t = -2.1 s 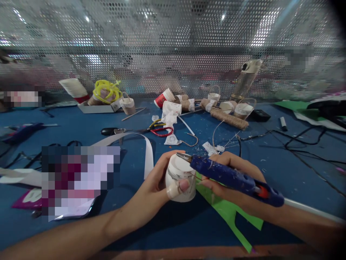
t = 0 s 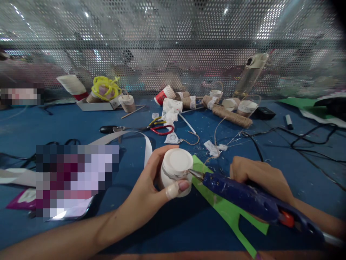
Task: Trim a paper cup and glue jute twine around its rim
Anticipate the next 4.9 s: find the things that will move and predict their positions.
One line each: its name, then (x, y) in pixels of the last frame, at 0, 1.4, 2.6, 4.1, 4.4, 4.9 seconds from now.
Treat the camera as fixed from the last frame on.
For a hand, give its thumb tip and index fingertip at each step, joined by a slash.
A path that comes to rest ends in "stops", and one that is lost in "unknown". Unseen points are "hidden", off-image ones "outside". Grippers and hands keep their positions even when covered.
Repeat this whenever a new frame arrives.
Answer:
white printed paper cup: (177, 173) (176, 172) (176, 173) (176, 173) (181, 175) (188, 177)
blue hot glue gun: (252, 200) (255, 199) (256, 198) (249, 181) (256, 172) (238, 176)
left hand: (188, 181)/(178, 151) (184, 177)/(178, 154) (188, 177)/(182, 149) (180, 172)/(184, 155) (186, 174)/(187, 158) (195, 177)/(192, 159)
right hand: (230, 180)/(248, 194) (231, 180)/(253, 193) (232, 180)/(254, 190) (234, 178)/(249, 182) (221, 174)/(232, 170) (207, 182)/(217, 172)

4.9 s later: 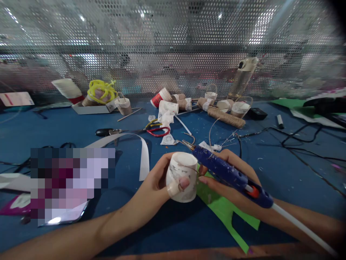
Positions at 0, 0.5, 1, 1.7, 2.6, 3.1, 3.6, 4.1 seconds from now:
white printed paper cup: (182, 177) (183, 176) (180, 175) (183, 180) (184, 186) (184, 185) (181, 181) (181, 181)
blue hot glue gun: (230, 174) (235, 174) (241, 168) (241, 163) (241, 166) (245, 166) (251, 167) (248, 166)
left hand: (189, 177)/(187, 159) (190, 176)/(188, 158) (188, 175)/(185, 157) (186, 182)/(187, 161) (188, 188)/(191, 168) (189, 188)/(192, 168) (187, 181)/(187, 162) (187, 182)/(187, 163)
right hand: (201, 181)/(210, 172) (204, 177)/(210, 172) (207, 174)/(213, 167) (207, 174)/(213, 166) (207, 173)/(212, 168) (207, 174)/(214, 166) (211, 172)/(216, 168) (209, 172)/(217, 169)

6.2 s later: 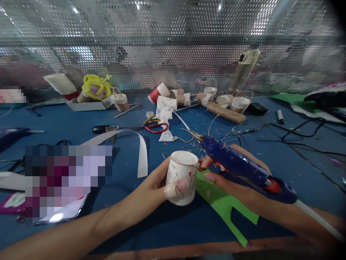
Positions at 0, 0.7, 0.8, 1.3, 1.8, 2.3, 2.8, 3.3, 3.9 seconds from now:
white printed paper cup: (182, 178) (173, 171) (173, 171) (172, 168) (171, 167) (170, 166) (169, 165) (170, 166) (172, 168)
blue hot glue gun: (243, 168) (252, 186) (251, 189) (252, 189) (251, 186) (249, 192) stops
left hand: (187, 179)/(193, 161) (182, 179)/(180, 156) (183, 179)/(179, 156) (183, 178)/(176, 154) (181, 177)/(173, 152) (184, 176)/(171, 149) (183, 175)/(170, 149) (178, 172)/(176, 150) (182, 177)/(181, 155)
right hand: (207, 179)/(209, 165) (222, 188)/(234, 187) (221, 189)/(237, 188) (224, 182)/(243, 184) (225, 179)/(245, 183) (223, 181)/(243, 186) (223, 183)/(243, 185) (228, 180)/(245, 182) (230, 181)/(244, 183)

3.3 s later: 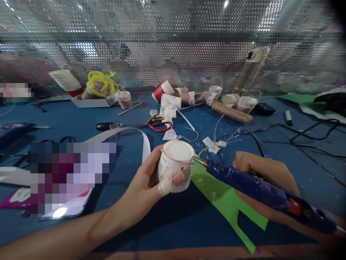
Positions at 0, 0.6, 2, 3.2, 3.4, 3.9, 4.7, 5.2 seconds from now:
white printed paper cup: (176, 166) (177, 168) (183, 175) (183, 174) (183, 174) (184, 176) (186, 179) (188, 182)
blue hot glue gun: (261, 192) (259, 194) (241, 168) (272, 174) (270, 170) (260, 162) (255, 160) (253, 161)
left hand: (185, 173)/(182, 149) (189, 178)/(187, 155) (195, 181)/(192, 160) (196, 179)/(193, 161) (195, 180)/(192, 162) (197, 184)/(194, 161) (198, 191)/(195, 163) (199, 196)/(197, 167)
right hand: (235, 182)/(254, 185) (237, 183)/(253, 186) (206, 181)/(212, 158) (222, 179)/(231, 171) (222, 175)/(232, 171) (218, 173)/(226, 168) (216, 173)/(223, 167) (214, 174)/(221, 168)

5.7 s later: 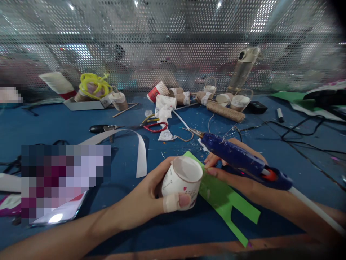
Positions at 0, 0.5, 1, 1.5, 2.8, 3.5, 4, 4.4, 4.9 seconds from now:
white printed paper cup: (183, 182) (182, 185) (177, 174) (178, 177) (181, 189) (175, 172) (175, 176) (172, 171) (172, 169)
blue hot glue gun: (241, 158) (237, 159) (244, 155) (246, 152) (232, 159) (262, 192) (255, 169) (254, 181) (254, 188)
roll of jute twine: (225, 111) (225, 111) (225, 111) (225, 111) (225, 111) (222, 119) stops
left hand: (193, 198)/(193, 169) (190, 194)/(192, 166) (176, 165)/(188, 156) (183, 175)/(191, 163) (179, 202)/(194, 170) (172, 173)/(186, 154) (175, 180)/(186, 157) (173, 181)/(178, 155) (175, 180)/(173, 150)
right hand: (205, 170)/(211, 166) (206, 173)/(211, 167) (209, 171)/(208, 158) (215, 161)/(226, 167) (205, 170)/(207, 155) (215, 205)/(220, 192) (218, 176)/(221, 164) (224, 178)/(236, 184) (222, 183)/(245, 188)

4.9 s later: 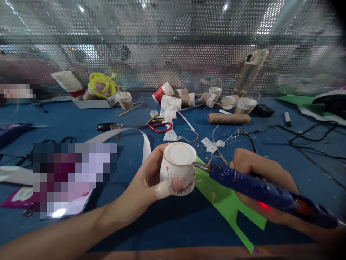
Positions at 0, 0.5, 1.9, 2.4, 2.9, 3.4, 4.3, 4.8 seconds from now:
blue hot glue gun: (263, 192) (263, 197) (264, 199) (264, 198) (265, 194) (260, 199) (261, 192) (261, 184)
left hand: (182, 180)/(180, 150) (187, 181)/(178, 149) (190, 183)/(176, 149) (189, 182)/(177, 149) (185, 178)/(183, 149) (191, 184)/(186, 155) (188, 183)/(185, 154) (187, 184)/(186, 155)
right hand: (229, 186)/(253, 191) (230, 187)/(252, 190) (231, 180)/(255, 191) (233, 175)/(256, 188) (235, 178)/(258, 188) (230, 185)/(252, 191) (231, 186)/(254, 189) (235, 179)/(254, 188)

